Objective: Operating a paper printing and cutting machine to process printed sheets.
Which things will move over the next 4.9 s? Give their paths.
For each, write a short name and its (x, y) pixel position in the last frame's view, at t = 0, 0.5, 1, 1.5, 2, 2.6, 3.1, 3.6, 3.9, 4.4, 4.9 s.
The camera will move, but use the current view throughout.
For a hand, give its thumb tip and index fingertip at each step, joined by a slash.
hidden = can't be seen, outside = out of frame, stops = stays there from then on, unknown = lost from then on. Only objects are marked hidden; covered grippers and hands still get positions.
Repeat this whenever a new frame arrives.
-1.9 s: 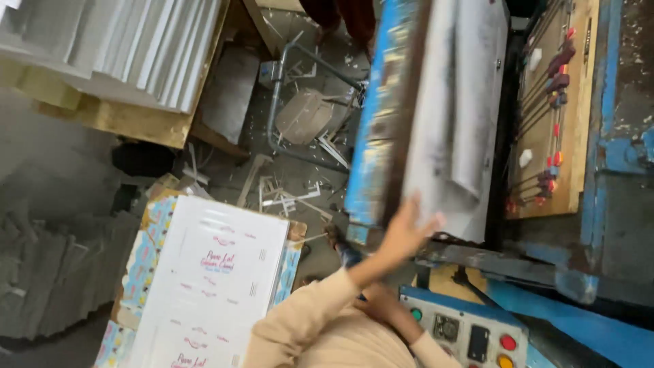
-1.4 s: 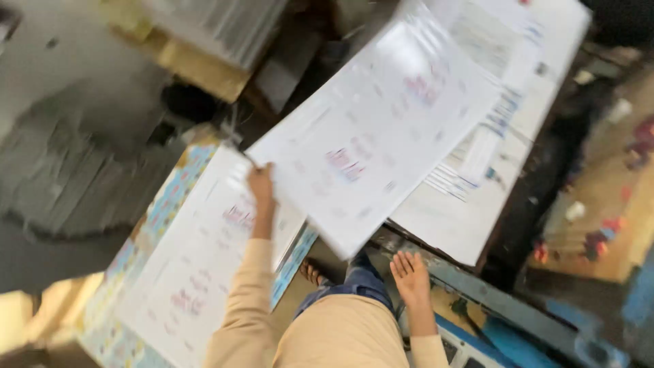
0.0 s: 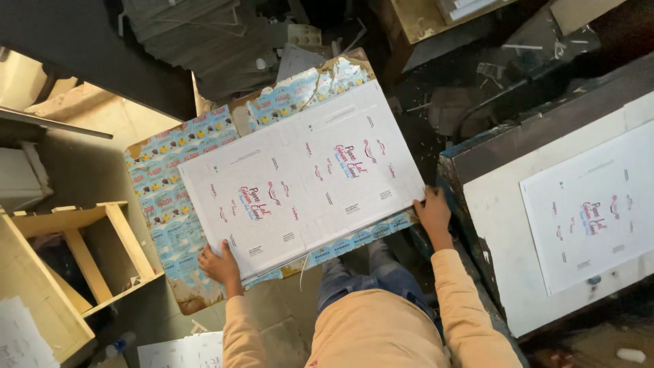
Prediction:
white printed sheet: (304, 182) (301, 180) (304, 182) (318, 176) (473, 225) (473, 225) (473, 225) hidden hidden hidden hidden
white printed sheet: (613, 204) (613, 204) hidden hidden hidden outside (461, 197) (334, 181) (325, 181) stops
left hand: (226, 241)/(207, 244) (240, 270)/(217, 271) (242, 276)/(219, 275) (252, 261)/(236, 248) outside (550, 202)/(542, 178) (364, 146)/(351, 136) (224, 177)/(199, 180) (231, 206)/(207, 205) (236, 209)/(210, 205) (229, 216)/(214, 219)
right hand: (415, 201)/(428, 185) (414, 198)/(421, 182) (414, 195)/(421, 186) (418, 209)/(431, 200) (445, 277)/(454, 269) (487, 303)/(491, 300) (511, 290)/(482, 273) (441, 186)/(443, 186) (436, 189)/(437, 192) (442, 194)/(447, 194) (440, 192)/(451, 185)

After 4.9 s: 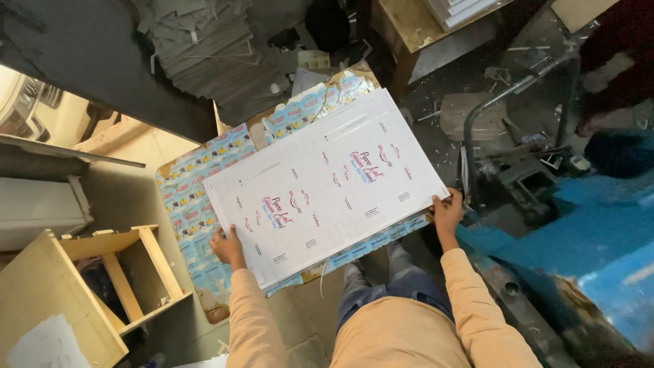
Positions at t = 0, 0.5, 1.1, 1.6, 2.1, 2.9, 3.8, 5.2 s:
white printed sheet: (322, 188) (321, 191) (327, 195) (373, 202) (373, 202) hidden hidden hidden
white printed sheet: hidden hidden hidden outside (542, 194) (325, 178) (320, 171) (344, 200)
left hand: (233, 224)/(220, 227) (230, 233)/(220, 236) (245, 249)/(225, 251) (569, 213)/(545, 191) (414, 145)/(402, 146) (253, 240)/(226, 240) (255, 244)/(231, 245) (519, 353)/(558, 319)
right hand: (434, 195)/(445, 188) (431, 195)/(442, 188) (428, 203)/(443, 191) (464, 295)/(472, 285) (536, 300)/(509, 291) (422, 195)/(423, 189) (418, 185)/(425, 193) (429, 264)/(442, 237)

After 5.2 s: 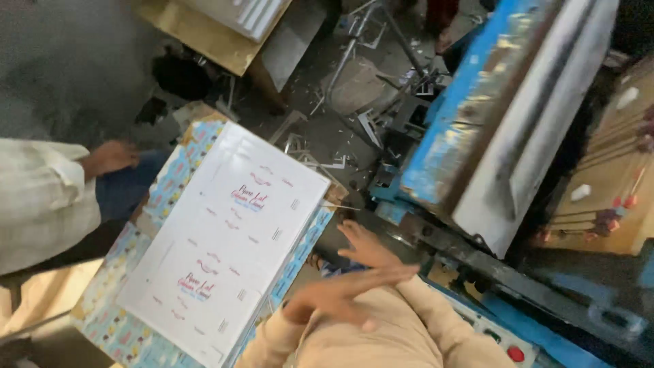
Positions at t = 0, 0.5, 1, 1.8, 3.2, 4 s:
white printed sheet: (557, 112) (522, 71) (348, 157) (227, 228) (234, 219) (232, 224)
left hand: (371, 319)/(403, 265) (414, 122)/(406, 129) (225, 168)/(215, 174) (182, 303)/(155, 320) (186, 310)/(179, 324) (178, 319)/(167, 332)
right hand: (340, 252)/(339, 223) (416, 256)/(424, 244) (429, 206)/(410, 209) (316, 189)/(316, 187) (314, 173)/(314, 168) (317, 178)/(319, 163)

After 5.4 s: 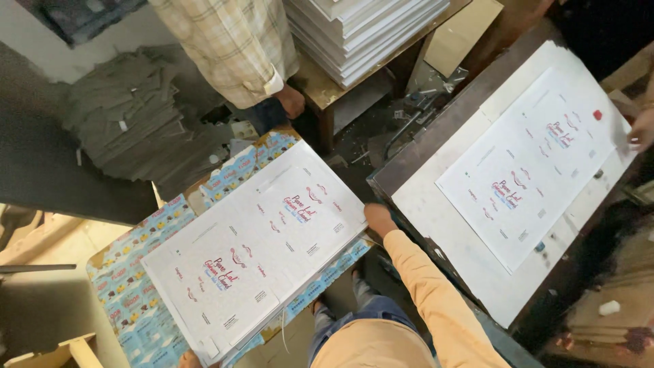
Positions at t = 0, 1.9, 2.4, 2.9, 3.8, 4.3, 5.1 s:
white printed sheet: (531, 166) hidden hidden (587, 201) (275, 257) (271, 246) (264, 241)
right hand: (370, 214)/(368, 213) (401, 261)/(406, 260) (400, 303)/(406, 301) (425, 315)/(426, 312) (381, 229)/(382, 227) (382, 225)/(382, 223) (375, 222)/(377, 215)

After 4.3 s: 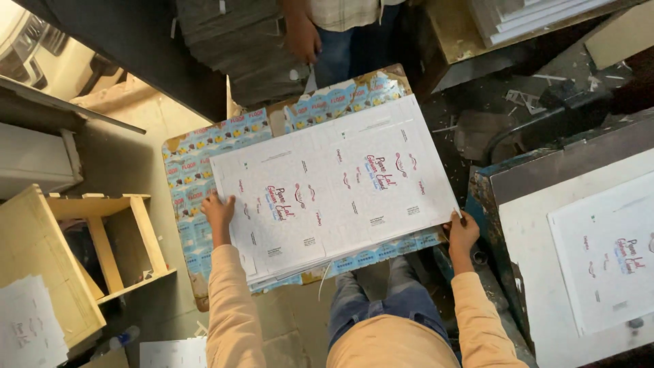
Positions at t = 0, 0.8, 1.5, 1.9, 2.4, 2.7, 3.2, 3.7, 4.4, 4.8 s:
white printed sheet: (332, 189) (327, 182) (327, 182) (349, 199) (349, 199) (349, 199) hidden hidden hidden hidden
white printed sheet: (615, 250) (615, 250) (615, 250) (615, 250) (615, 250) outside (370, 202) (341, 194) (336, 191) (330, 193)
left hand: (231, 192)/(213, 186) (230, 204)/(214, 204) (249, 258)/(234, 262) (332, 246)/(333, 242) (614, 310)/(599, 280) (539, 206)/(530, 207) (255, 166)/(241, 169) (237, 216)/(225, 220) (233, 217)/(228, 221) (235, 231)/(228, 233)
right hand: (454, 209)/(454, 207) (447, 202)/(453, 196) (439, 209)/(447, 196) (458, 260)/(480, 247) (487, 324)/(494, 317) (519, 339)/(516, 332) (497, 248)/(486, 239) (458, 206)/(459, 203) (457, 209)/(466, 203) (449, 209)/(458, 200)

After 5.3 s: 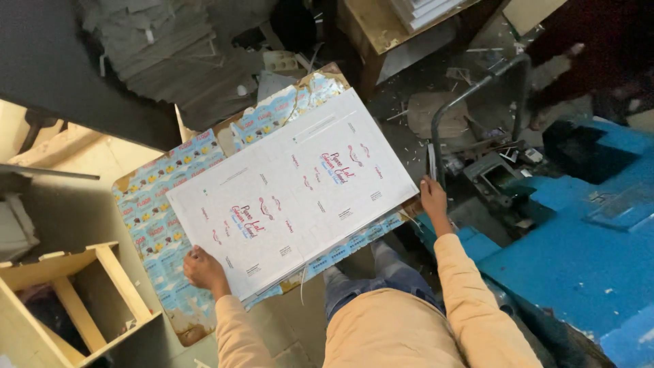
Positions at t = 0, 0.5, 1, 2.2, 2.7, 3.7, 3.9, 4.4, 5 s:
white printed sheet: (534, 222) (534, 222) (534, 222) (356, 176) (318, 175) (317, 183) (312, 186) (319, 178) (344, 189)
left hand: (197, 244)/(191, 249) (431, 269)/(437, 256) (601, 318)/(582, 284) (201, 185)/(186, 185) (203, 208)/(192, 203) (206, 222)/(191, 217) (207, 231)/(192, 232) (222, 235)/(207, 240) (620, 293)/(629, 258)
right hand: (416, 183)/(418, 179) (420, 198)/(433, 188) (448, 292)/(455, 282) (420, 190)/(420, 185) (414, 200)/(413, 194) (418, 195)/(420, 196) (423, 198)/(435, 196) (428, 193)/(432, 186) (445, 244)/(456, 225)

